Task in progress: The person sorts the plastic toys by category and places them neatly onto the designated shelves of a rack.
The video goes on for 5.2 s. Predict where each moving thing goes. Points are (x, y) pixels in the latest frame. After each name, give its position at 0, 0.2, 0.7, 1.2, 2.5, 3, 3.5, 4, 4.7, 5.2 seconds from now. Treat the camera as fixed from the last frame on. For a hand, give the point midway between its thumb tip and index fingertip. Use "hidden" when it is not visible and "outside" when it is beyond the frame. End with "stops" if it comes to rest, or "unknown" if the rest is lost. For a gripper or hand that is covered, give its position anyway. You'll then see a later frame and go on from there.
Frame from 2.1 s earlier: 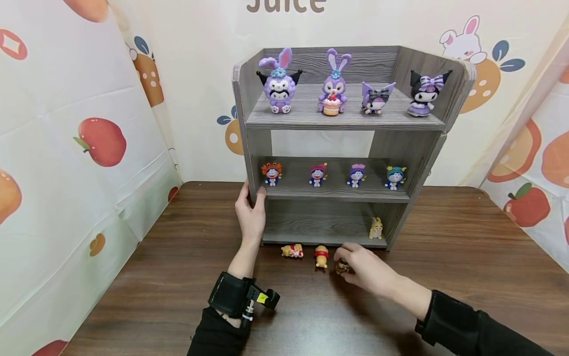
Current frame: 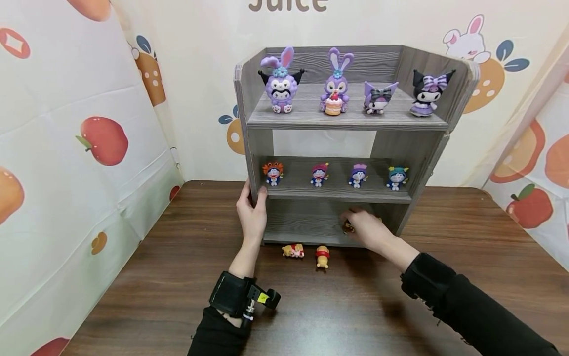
yellow bear figurine in red shirt: (322, 258) (322, 258) (322, 258) (322, 260) (323, 266) (323, 267) (322, 264) (322, 255) (317, 230) (313, 223)
right hand: (345, 228) (339, 230) (320, 258) (318, 263) (320, 265) (318, 263) (322, 269) (321, 257) (315, 231) (311, 226)

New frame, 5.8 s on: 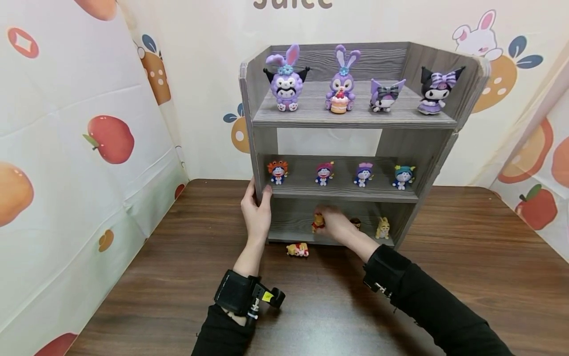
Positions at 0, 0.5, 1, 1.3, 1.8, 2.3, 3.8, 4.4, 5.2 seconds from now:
left hand: (262, 179) (262, 179) (263, 179) (263, 179) (263, 179) (262, 179) (283, 188) (308, 228) (299, 245)
right hand: (315, 225) (321, 220) (344, 210) (389, 185) (446, 168) (430, 167) stops

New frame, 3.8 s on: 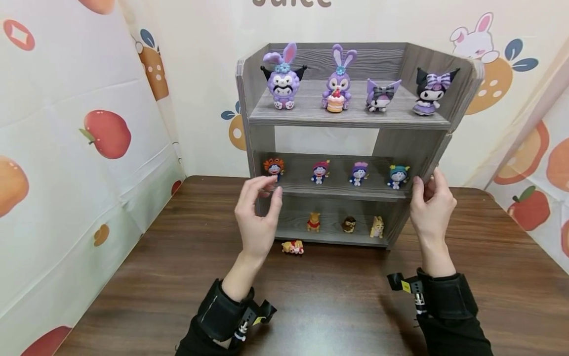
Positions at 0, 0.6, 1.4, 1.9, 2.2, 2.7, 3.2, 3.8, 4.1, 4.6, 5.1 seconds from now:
left hand: (279, 185) (303, 226) (295, 243) (296, 249) (295, 248) (286, 251) (290, 253) (291, 250) (290, 251) (285, 250) (284, 228)

